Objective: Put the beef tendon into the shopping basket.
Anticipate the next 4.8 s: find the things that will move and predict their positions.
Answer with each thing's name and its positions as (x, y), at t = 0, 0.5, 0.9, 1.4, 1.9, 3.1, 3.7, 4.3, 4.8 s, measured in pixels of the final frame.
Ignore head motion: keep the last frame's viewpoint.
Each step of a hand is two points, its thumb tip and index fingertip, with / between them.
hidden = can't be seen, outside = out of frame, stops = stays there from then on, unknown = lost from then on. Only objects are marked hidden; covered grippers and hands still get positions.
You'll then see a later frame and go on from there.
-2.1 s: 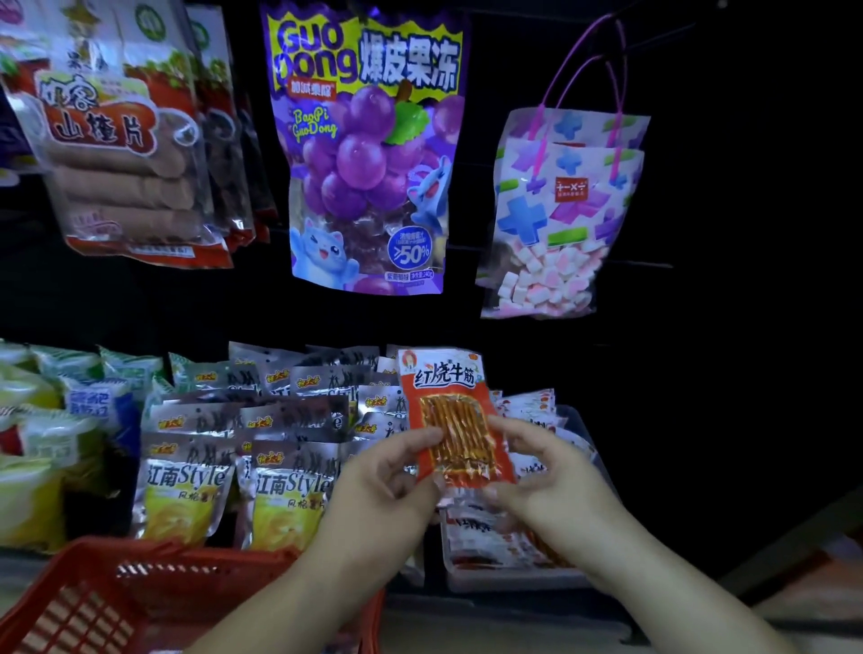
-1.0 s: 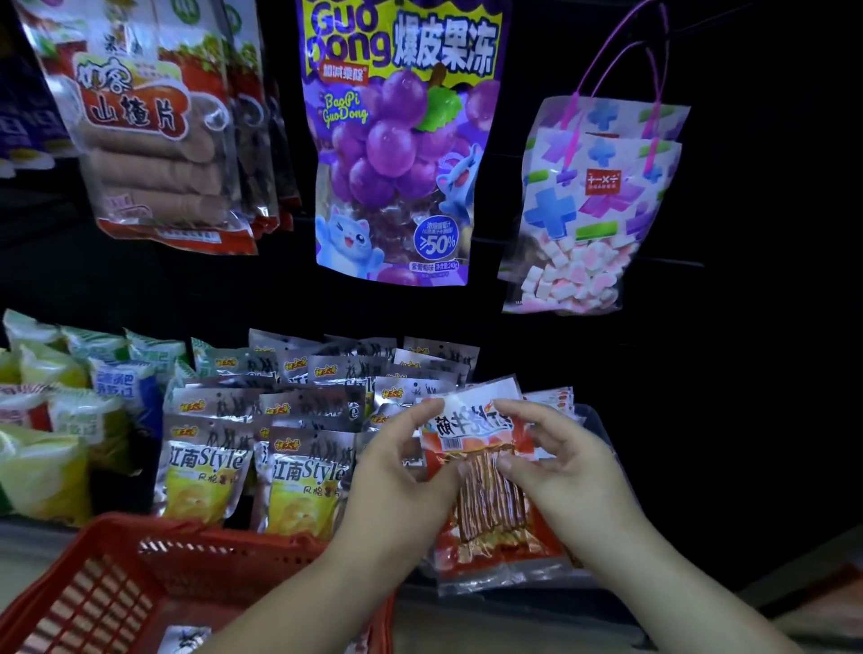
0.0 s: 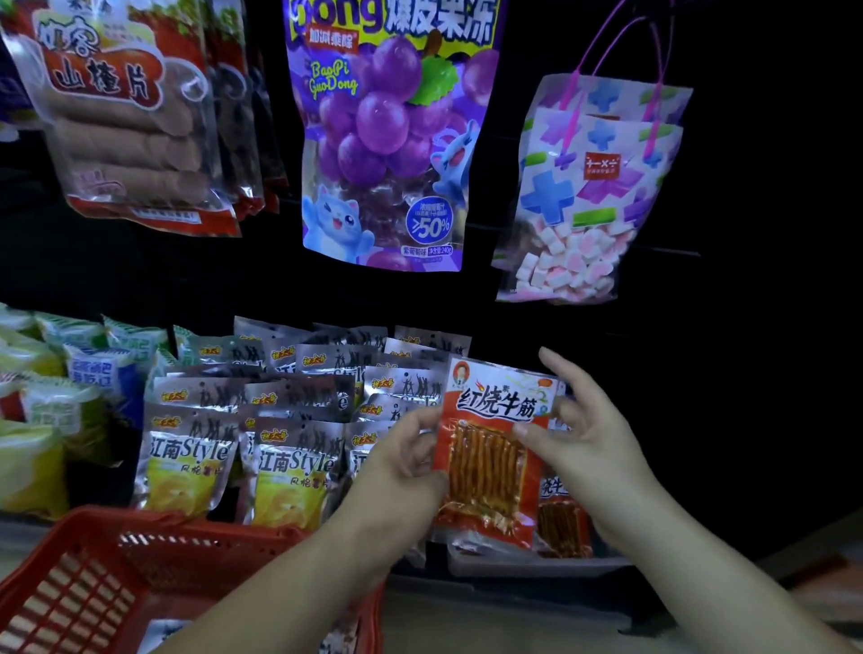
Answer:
red beef tendon snack packet: (491, 456) (487, 429) (487, 404) (469, 447) (472, 447) hidden hidden hidden hidden
red beef tendon snack packet: hidden hidden hidden (479, 417) (475, 417) (464, 461) (440, 508) (422, 430) (442, 385)
left hand: (451, 475)/(469, 418) (473, 453)/(465, 407) (437, 422)/(433, 402) (438, 445)/(451, 431) (438, 434)/(448, 422) (463, 422)/(462, 397) (383, 404)/(384, 389) (386, 419)/(354, 335) (423, 467)/(408, 377)
right hand: (515, 426)/(542, 350) (503, 399)/(500, 368) (504, 399)/(498, 399) (492, 452)/(478, 443) (484, 392)/(486, 378) (468, 401)/(470, 386) (449, 457)/(445, 400) (440, 458)/(481, 351) (473, 459)/(470, 373)

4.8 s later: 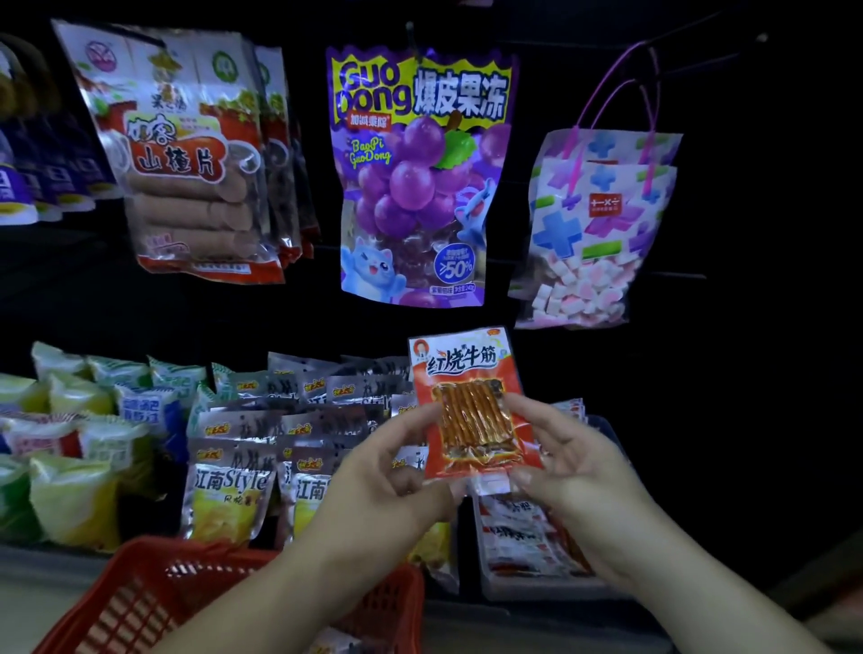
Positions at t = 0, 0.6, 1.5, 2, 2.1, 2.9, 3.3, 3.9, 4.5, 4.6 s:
red beef tendon snack packet: (473, 410) (488, 438) (490, 516) (486, 445) (485, 447) (512, 482) (515, 443) (497, 434) (496, 462) (496, 462)
left hand: (465, 485)/(446, 404) (521, 522)/(541, 456) (454, 475)/(447, 400) (471, 497)/(462, 432) (469, 504)/(467, 431) (482, 517)/(497, 437) (487, 484)/(503, 436) (467, 428)/(466, 414) (472, 463)/(477, 448) (470, 457)/(476, 445)
right hand: (506, 477)/(499, 398) (496, 453)/(492, 388) (487, 486)/(485, 419) (522, 489)/(508, 429) (525, 485)/(505, 430) (525, 451)/(520, 404) (538, 402)/(538, 376) (510, 418)/(507, 424) (517, 439)/(511, 423) (512, 422)/(511, 400)

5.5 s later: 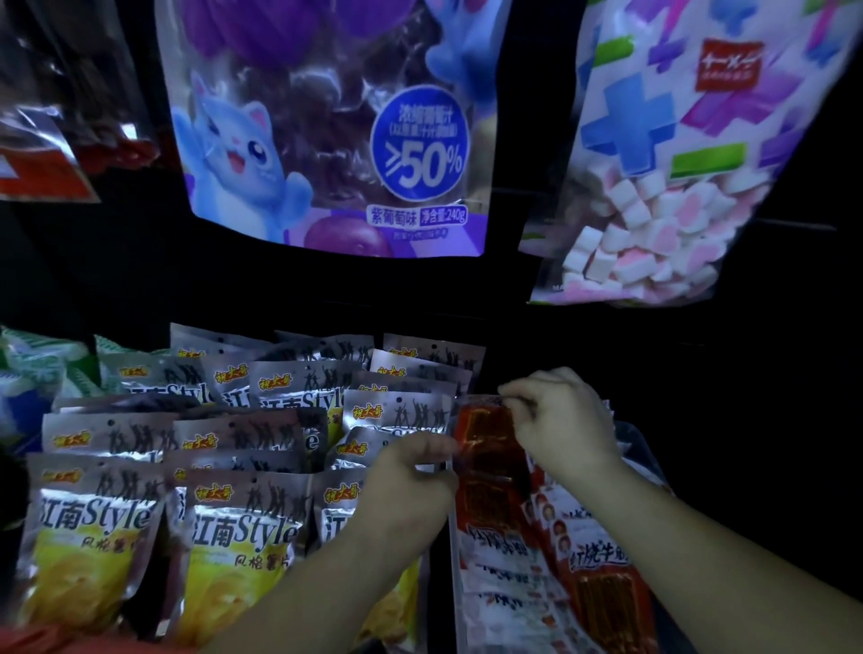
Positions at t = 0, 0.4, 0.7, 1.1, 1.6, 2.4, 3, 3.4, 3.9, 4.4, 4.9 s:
red beef tendon snack packet: (491, 436) (494, 516) (473, 628) outside outside (488, 645) outside outside outside outside outside
left hand: (449, 469)/(464, 450) (484, 489)/(471, 464) (483, 535)/(467, 437) (437, 611)/(442, 499) outside/(269, 480) outside/(405, 548) outside outside/(431, 596) outside/(455, 570) outside/(495, 558) outside/(440, 506)
right hand: (515, 401)/(501, 392) (494, 443)/(505, 430) (493, 513)/(490, 436) outside/(525, 505) outside/(573, 493) outside/(542, 570) outside/(581, 540) outside/(494, 605) outside/(547, 499) outside/(503, 560) (557, 634)/(609, 453)

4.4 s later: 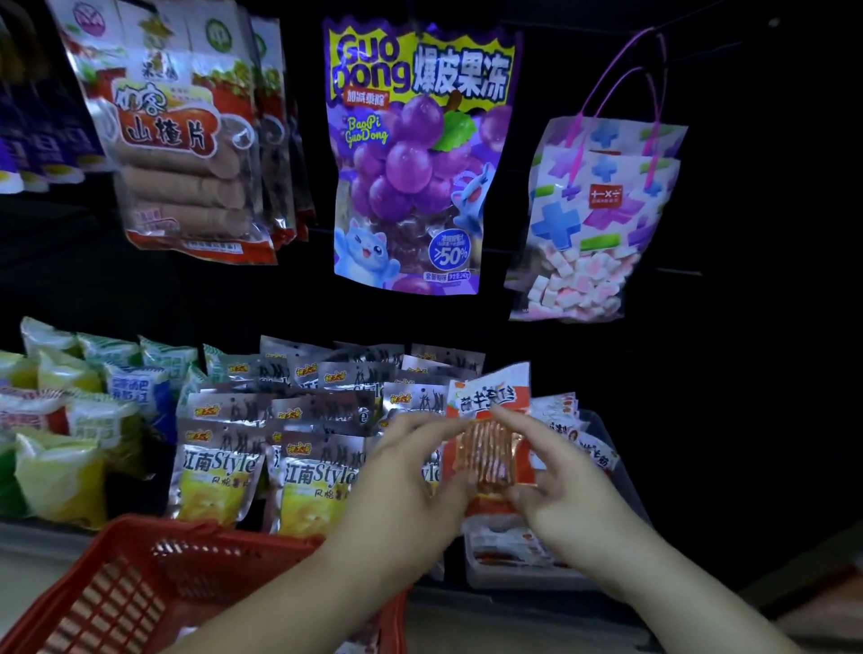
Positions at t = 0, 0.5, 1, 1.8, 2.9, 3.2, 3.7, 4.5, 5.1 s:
red beef tendon snack packet: (488, 445) (488, 466) (512, 466) (487, 450) (488, 447) hidden hidden hidden hidden
red beef tendon snack packet: hidden hidden hidden (492, 418) (486, 418) (491, 411) (487, 448) (472, 436) (467, 408)
left hand: (480, 469)/(479, 407) (452, 484)/(459, 386) (499, 512)/(503, 419) (467, 437)/(464, 418) (446, 430)/(448, 410) (460, 416)/(464, 401) (469, 419)/(460, 384) (460, 438)/(453, 404) (466, 441)/(454, 391)
right hand: (504, 488)/(482, 411) (505, 445)/(522, 371) (513, 417)/(522, 379) (487, 439)/(481, 445) (500, 397)/(499, 396) (484, 387)/(490, 380) (496, 419)/(491, 386) (480, 433)/(475, 392) (494, 456)/(482, 393)

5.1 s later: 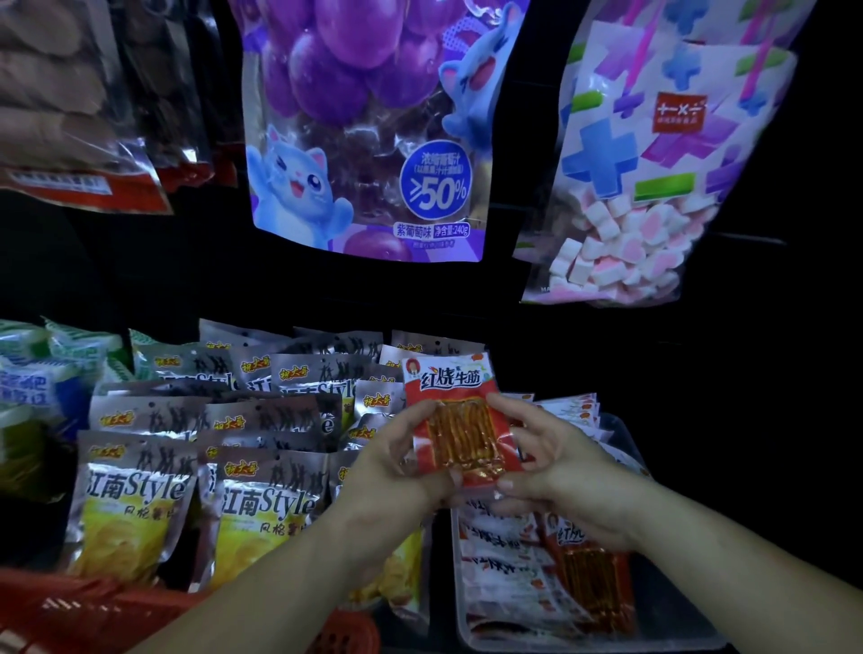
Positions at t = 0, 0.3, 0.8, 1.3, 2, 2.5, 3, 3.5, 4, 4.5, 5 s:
red beef tendon snack packet: (461, 429) (452, 430) (494, 469) (485, 475) (466, 448) (517, 439) (493, 471) (486, 466) (486, 466) hidden hidden
red beef tendon snack packet: hidden hidden hidden hidden hidden hidden (498, 423) (484, 426) (482, 424) (474, 493) (490, 606)
left hand: (459, 475)/(443, 402) (454, 472)/(439, 406) (448, 443)/(442, 416) (455, 445)/(443, 394) (456, 492)/(481, 460) (473, 473)/(497, 466) (446, 460)/(466, 450) (445, 467)/(458, 450) (430, 449)/(444, 436) (483, 462)/(475, 442) (437, 518)/(447, 478)
right hand: (498, 493)/(482, 403) (497, 458)/(478, 394) (501, 449)/(483, 396) (491, 427)/(488, 385) (490, 433)/(485, 393) (528, 412)/(518, 398) (522, 489)/(501, 469) (504, 429)/(496, 410) (502, 401)/(501, 402) (473, 431)/(493, 404) (487, 537)/(477, 483)

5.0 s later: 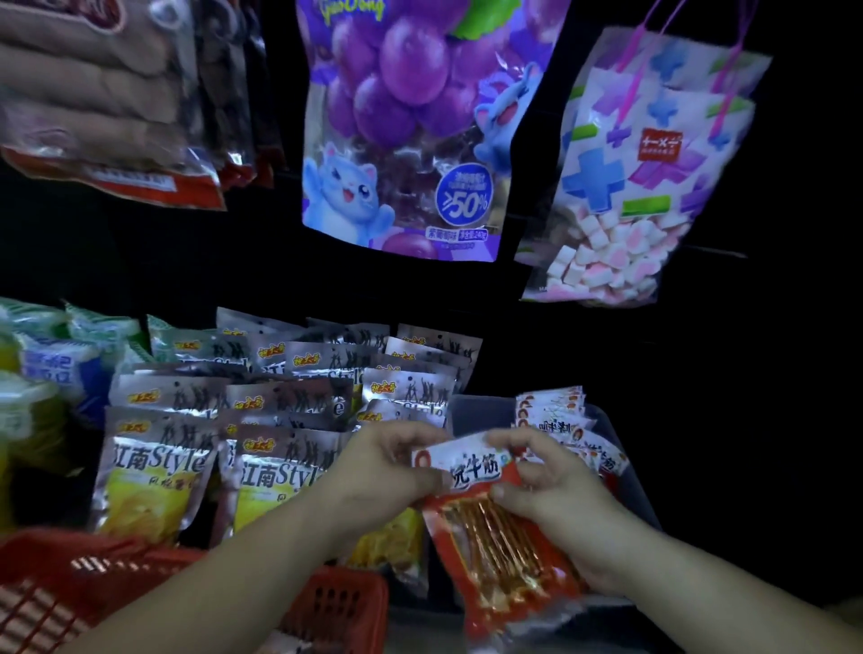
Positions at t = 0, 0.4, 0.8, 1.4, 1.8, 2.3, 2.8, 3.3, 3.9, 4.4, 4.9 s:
red beef tendon snack packet: (496, 542) (507, 563) (527, 487) (587, 414) (551, 474) (553, 434) (532, 451) (488, 431) (493, 456) stops
red beef tendon snack packet: (576, 552) (576, 552) (576, 552) (576, 552) (576, 552) (576, 552) (576, 552) (576, 552) (576, 552) (564, 538) (585, 513)
left hand: (449, 479)/(457, 446) (477, 474)/(474, 419) (526, 489)/(517, 417) (595, 504)/(625, 497) (544, 429)/(499, 328) (548, 466)/(539, 397) (512, 459)/(535, 429) (458, 422)/(443, 389) (469, 452)/(471, 433) (524, 522)/(550, 516) (526, 523)/(553, 518)
right hand: (490, 497)/(483, 451) (501, 541)/(510, 436) (548, 553)/(535, 466) (593, 426)/(596, 365) (556, 461)/(561, 378) (568, 432)/(612, 336) (534, 444)/(565, 364) (490, 417)/(495, 430) (517, 435)/(518, 419) (576, 516)/(592, 477) (637, 489)/(616, 454)

